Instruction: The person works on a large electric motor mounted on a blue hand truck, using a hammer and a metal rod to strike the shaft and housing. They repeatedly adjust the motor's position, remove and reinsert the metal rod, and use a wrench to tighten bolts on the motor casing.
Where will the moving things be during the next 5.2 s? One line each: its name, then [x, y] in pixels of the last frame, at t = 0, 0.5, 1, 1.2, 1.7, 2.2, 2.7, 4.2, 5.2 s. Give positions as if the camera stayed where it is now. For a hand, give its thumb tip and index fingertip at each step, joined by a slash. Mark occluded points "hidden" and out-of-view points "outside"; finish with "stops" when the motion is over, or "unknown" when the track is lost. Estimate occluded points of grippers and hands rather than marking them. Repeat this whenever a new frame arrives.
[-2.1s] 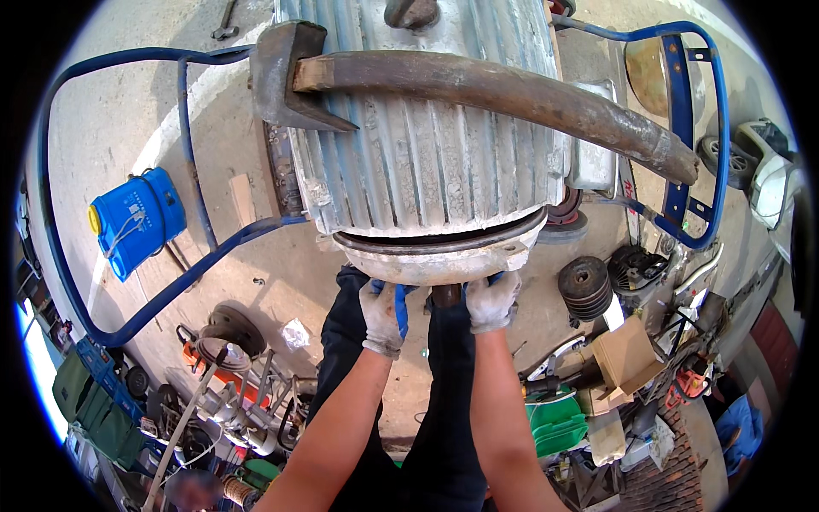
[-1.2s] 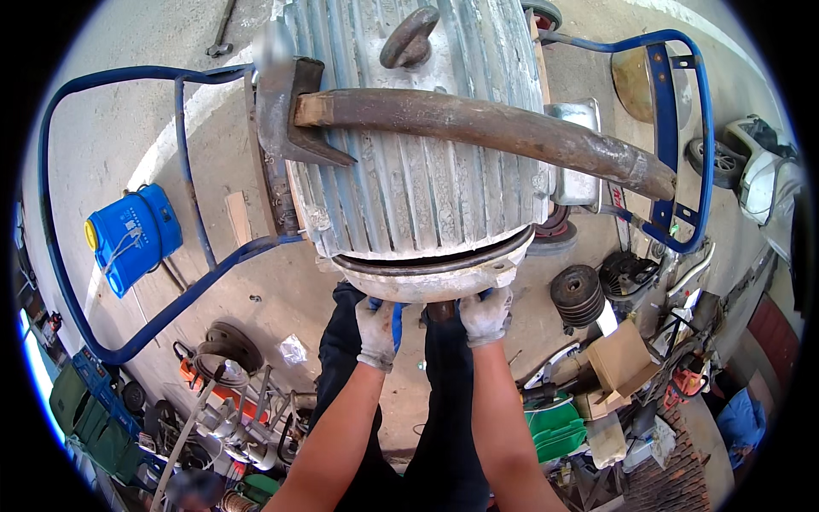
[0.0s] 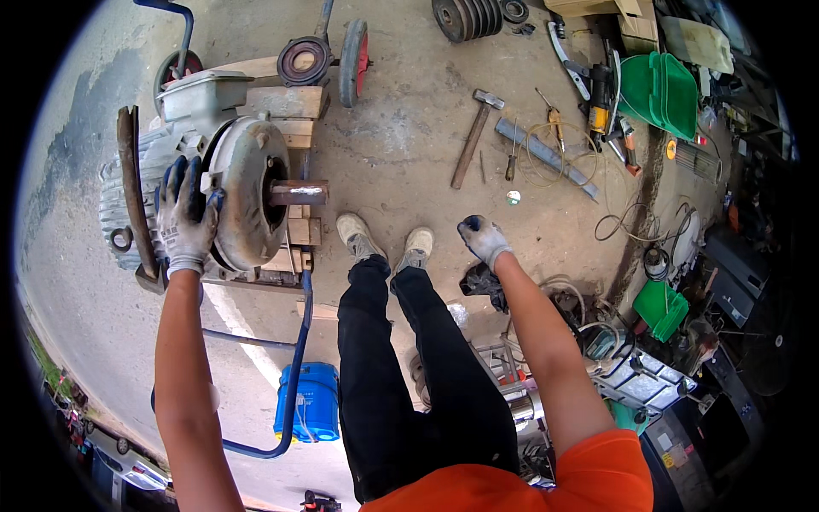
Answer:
round metal motor end cover: [250, 192] [246, 192] [232, 193] [246, 186] [251, 196] stops
small sledgehammer with wooden handle: [473, 136] [473, 136] [480, 136] [474, 132] [418, 264] [345, 279] [309, 275] [354, 283] [295, 267]
left hand: [210, 192]/[193, 156] [189, 199]/[172, 168] [168, 211]/[140, 186] [188, 207]/[162, 172] [197, 188]/[187, 157] [200, 180]/[190, 154] [203, 183]/[188, 154] [204, 184]/[191, 155] [206, 184]/[196, 154]
right hand: [462, 227]/[468, 224] [436, 209]/[443, 210] [462, 161]/[474, 167] [464, 144]/[462, 146] [408, 252]/[400, 252] [338, 256]/[330, 253] [292, 261]/[294, 261] [347, 263]/[340, 262] [290, 255]/[289, 257]

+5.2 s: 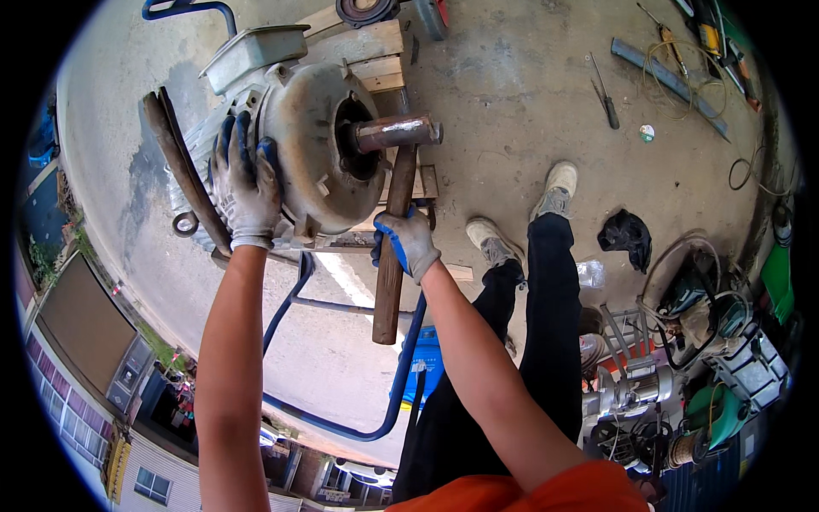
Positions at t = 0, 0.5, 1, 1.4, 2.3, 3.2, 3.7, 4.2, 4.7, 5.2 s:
small sledgehammer with wooden handle: [395, 224] [492, 221] [527, 200] [430, 223] [533, 198] [539, 17] [539, 17] [539, 17] [539, 17] hidden
left hand: [263, 144]/[244, 117] [259, 147]/[238, 119] [254, 155]/[235, 123] [257, 149]/[242, 122] [258, 156]/[239, 123] [370, 197]/[376, 184] [367, 182]/[370, 172] [380, 187]/[386, 170] [378, 178]/[382, 170] [402, 159]/[402, 152]
right hand: [390, 212]/[390, 215] [461, 217]/[456, 206] [514, 179]/[505, 176] [421, 207]/[417, 212] [517, 178]/[508, 185] [423, 99]/[431, 89] [366, 108]/[376, 95] [375, 112]/[385, 95] [380, 106]/[391, 94] [365, 101]/[374, 89]

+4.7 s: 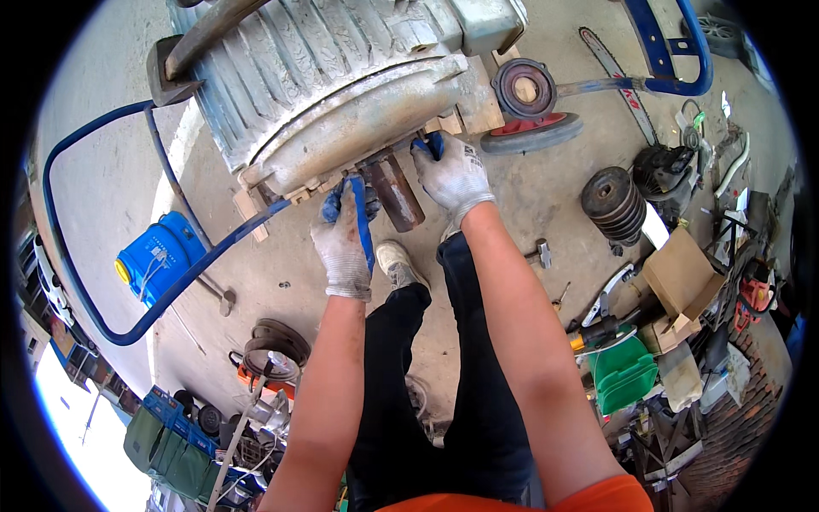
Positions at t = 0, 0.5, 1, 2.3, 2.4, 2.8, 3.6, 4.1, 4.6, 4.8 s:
round metal motor end cover: [358, 132] [358, 132] [358, 132] [358, 132] [358, 132] [358, 132] [352, 112] [341, 98] [349, 87] [350, 80]
left hand: [344, 189]/[351, 180] [364, 182]/[368, 170] [355, 149]/[363, 142] [364, 147]/[366, 138] [362, 147]/[366, 139] [360, 143]/[366, 138] [229, 133]/[196, 103] [227, 147]/[208, 113] [219, 122]/[212, 104] [217, 114]/[209, 95]
right hand: [416, 151]/[428, 150] [422, 143]/[433, 139] [419, 123]/[431, 125] [430, 104]/[420, 110] [429, 104]/[420, 109] [426, 105]/[420, 109] [526, 149]/[516, 139] outside outside outside

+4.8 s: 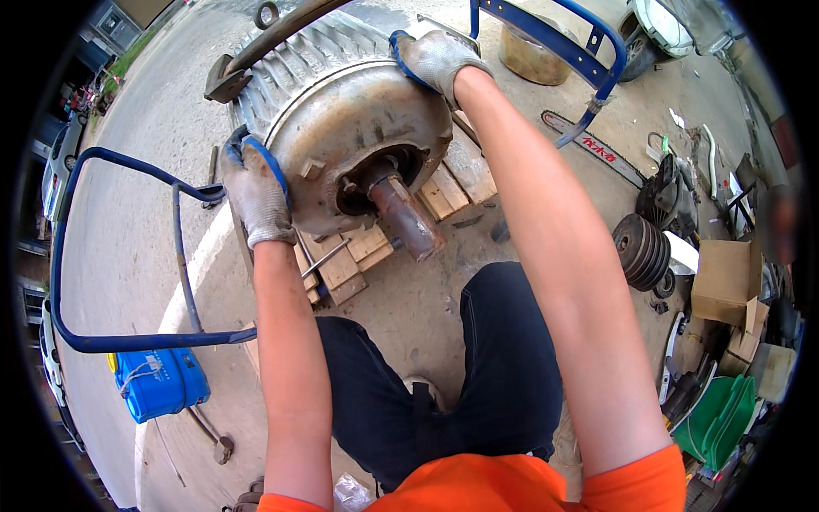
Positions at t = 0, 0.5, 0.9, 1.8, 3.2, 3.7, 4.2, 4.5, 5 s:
round metal motor end cover: [360, 143] [358, 146] [354, 151] [382, 143] [379, 140] [367, 150] [356, 152] [347, 153] [378, 146]
metal chuck tool with bit: hidden hidden hidden [275, 276] [286, 216] stops
steel hex bolt: hidden hidden hidden hidden hidden [250, 248] [283, 216] [269, 215] [268, 183]
left hand: [247, 138]/[243, 131] [248, 141]/[222, 145] [245, 146]/[229, 152] [287, 286]/[276, 289] [268, 286]/[269, 282] [251, 252]/[254, 248] [270, 204]/[282, 205] [255, 217]/[267, 210] [255, 203]/[267, 186]
right hand: [393, 36]/[421, 52] [396, 38]/[431, 50] [401, 44]/[420, 53] [422, 34]/[454, 36] [420, 35]/[451, 35] [416, 40]/[449, 43] [406, 44]/[433, 55] [403, 47]/[428, 59] [415, 42]/[454, 46]

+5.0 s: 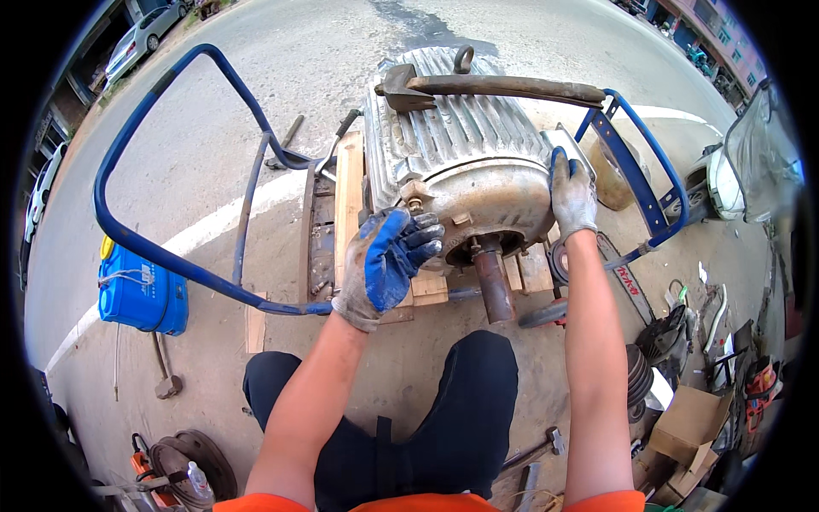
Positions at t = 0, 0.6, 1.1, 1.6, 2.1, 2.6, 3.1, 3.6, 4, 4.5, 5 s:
steel hex bolt: [415, 206] [429, 208] [429, 207] [437, 206] [431, 205] [438, 201] [436, 199] [433, 205] [430, 195] [425, 205] [425, 205]
left hand: [396, 216]/[411, 208] [381, 224]/[393, 226] [370, 216]/[385, 218] [358, 212]/[372, 215] [348, 213]/[362, 215] [342, 209]/[358, 211] [337, 209]/[351, 213] [321, 207]/[334, 209] [298, 197]/[316, 195] [282, 208]/[301, 206] [301, 203]/[316, 201]
right hand: [558, 152]/[576, 165] [433, 228]/[464, 224] [435, 220]/[455, 230] [447, 224]/[465, 226] [444, 220]/[466, 215] [468, 193]/[441, 209] [465, 189]/[439, 216] [462, 190]/[432, 215] [467, 185]/[436, 199] [321, 288]/[327, 283] [311, 285]/[318, 281]

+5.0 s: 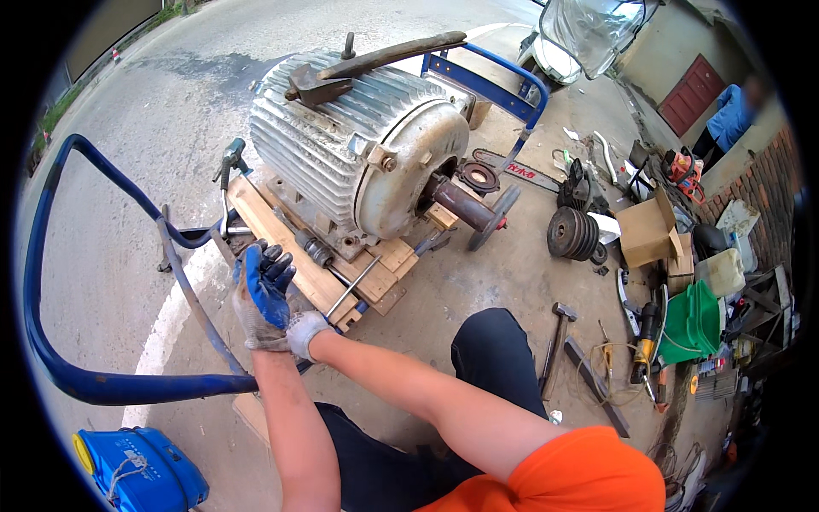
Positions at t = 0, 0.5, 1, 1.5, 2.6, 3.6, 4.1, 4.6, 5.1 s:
steel hex bolt: hidden [487, 150] [461, 130] [455, 131] [449, 127] [448, 114] hidden hidden hidden
steel hex bolt: hidden hidden hidden hidden hidden hidden hidden [355, 269] [383, 248]
left hand: [248, 251]/[258, 243] [419, 134]/[398, 96] [404, 134]/[390, 103] [401, 131]/[389, 102] [404, 130]/[389, 100] [342, 114]/[346, 103] [310, 329]/[296, 324] [358, 270]/[357, 268] [383, 248]/[389, 245]
right hand: [292, 338]/[294, 331] [496, 162]/[486, 150] [470, 137]/[462, 128] [461, 135]/[458, 125] [455, 115]/[457, 126] [455, 100]/[456, 117] [460, 103]/[463, 111] [454, 92]/[464, 95] [460, 90]/[464, 93]

